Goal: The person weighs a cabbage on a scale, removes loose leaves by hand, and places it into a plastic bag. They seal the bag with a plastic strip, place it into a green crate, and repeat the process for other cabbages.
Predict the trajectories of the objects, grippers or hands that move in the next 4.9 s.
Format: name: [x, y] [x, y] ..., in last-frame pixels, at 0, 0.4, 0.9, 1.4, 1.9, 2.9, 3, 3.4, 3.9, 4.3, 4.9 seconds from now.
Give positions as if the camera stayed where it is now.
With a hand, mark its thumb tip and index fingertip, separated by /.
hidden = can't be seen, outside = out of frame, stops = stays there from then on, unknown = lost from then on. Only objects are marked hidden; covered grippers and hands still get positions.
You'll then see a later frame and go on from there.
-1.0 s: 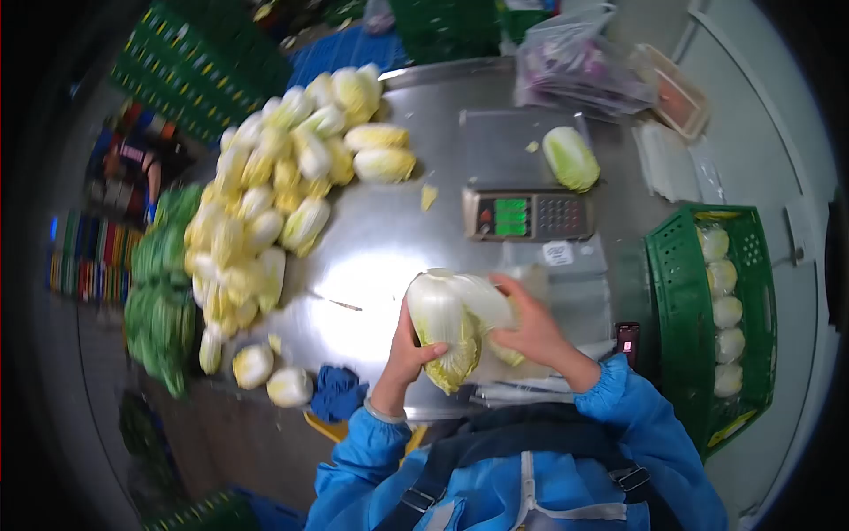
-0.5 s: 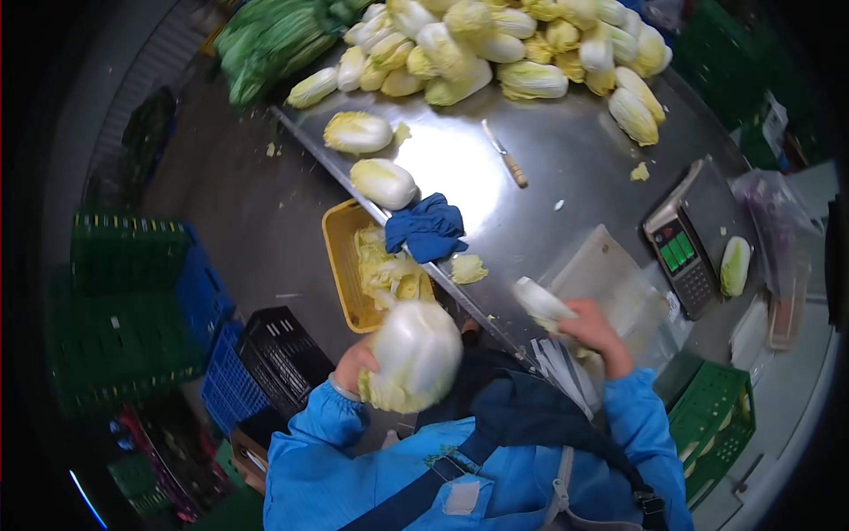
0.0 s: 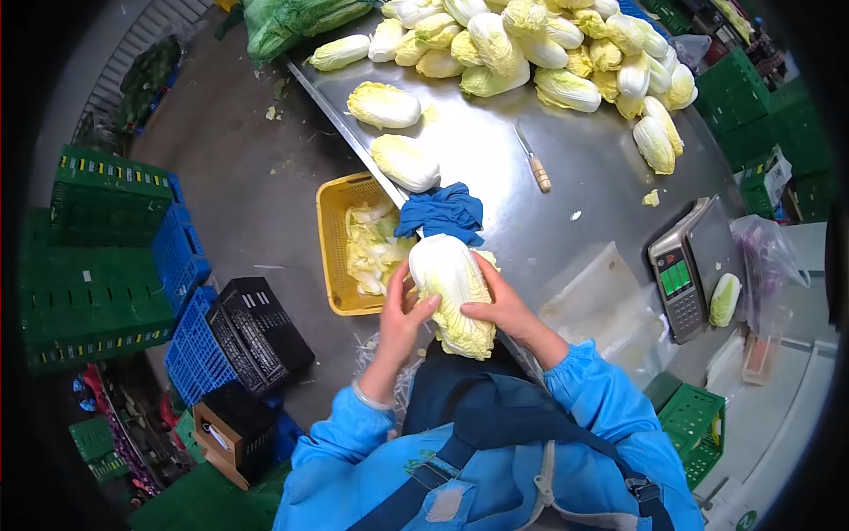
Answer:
large napa cabbage: [452, 295] [491, 302] [516, 304] [562, 328] [613, 359] [579, 398] [580, 401] [616, 354] [625, 329] [610, 329] [605, 446]
translucent plastic wrapping sheet: [597, 305] [597, 305] [597, 305] [597, 305] [597, 305] [597, 305] [597, 305] [597, 305] [585, 317] [579, 309] [572, 435]
clear plastic bag: hidden hidden hidden hidden hidden hidden hidden hidden [652, 377] [652, 377] [634, 363]
loose cabbage leaf: hidden hidden [467, 340] [331, 291] hidden hidden hidden [410, 273] hidden hidden hidden
left hand: [439, 299]/[411, 256] [462, 298]/[482, 252] [469, 292]/[488, 272] [377, 251]/[377, 233] [622, 356]/[624, 316] [536, 351]/[563, 356] [510, 318]/[541, 316] [497, 280]/[502, 258] [581, 310]/[588, 293] [603, 310]/[596, 306] [605, 366]/[615, 364]
right hand: [460, 308]/[466, 252] [484, 322]/[516, 257] [508, 320]/[523, 258] [593, 302]/[554, 302] [639, 351]/[611, 335] [594, 379]/[572, 372] [591, 387]/[569, 371] [633, 344]/[630, 331] [607, 327]/[643, 325] [613, 333]/[611, 335] [618, 454]/[612, 436]

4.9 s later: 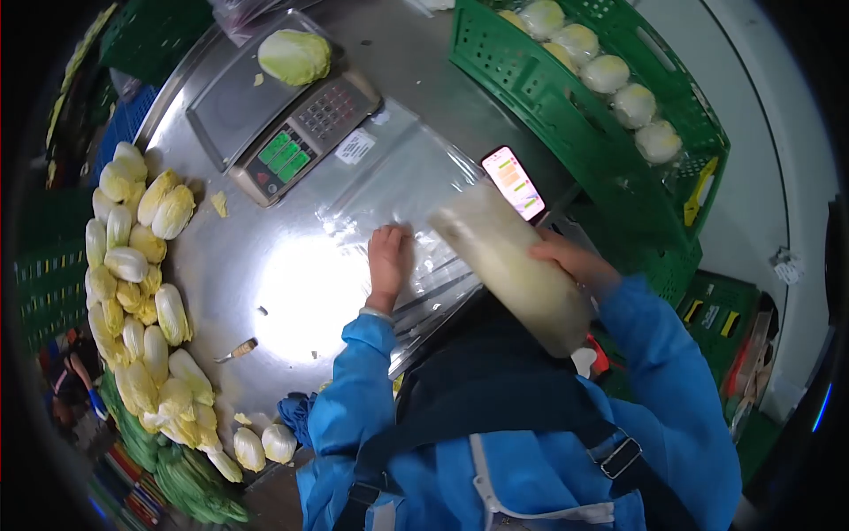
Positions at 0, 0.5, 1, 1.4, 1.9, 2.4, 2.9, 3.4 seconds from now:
large napa cabbage: [515, 268] [505, 302] [464, 275] [406, 297] [355, 351] [345, 362] [390, 342] [407, 355]
translucent plastic wrapping sheet: [512, 268] [495, 301] [450, 278] [397, 297] [375, 324] [290, 179] [321, 224] [321, 224]
clear plastic bag: [398, 206] [409, 204] [461, 231] [417, 292] [368, 369] [355, 371] [415, 360] [438, 381]
left hand: [411, 244]/[406, 229] [407, 227]/[404, 220] [492, 290]/[489, 293] [398, 350]/[424, 340] [341, 384]/[357, 373] [327, 393]/[347, 391] [385, 403]/[400, 395] [429, 427]/[436, 415]
right hand: [528, 253]/[508, 235] [514, 289]/[492, 279] [462, 261]/[456, 261] [405, 297]/[415, 265] [377, 406]/[369, 393] [375, 324]/[325, 316] [461, 352]/[463, 349] [498, 359]/[492, 347]

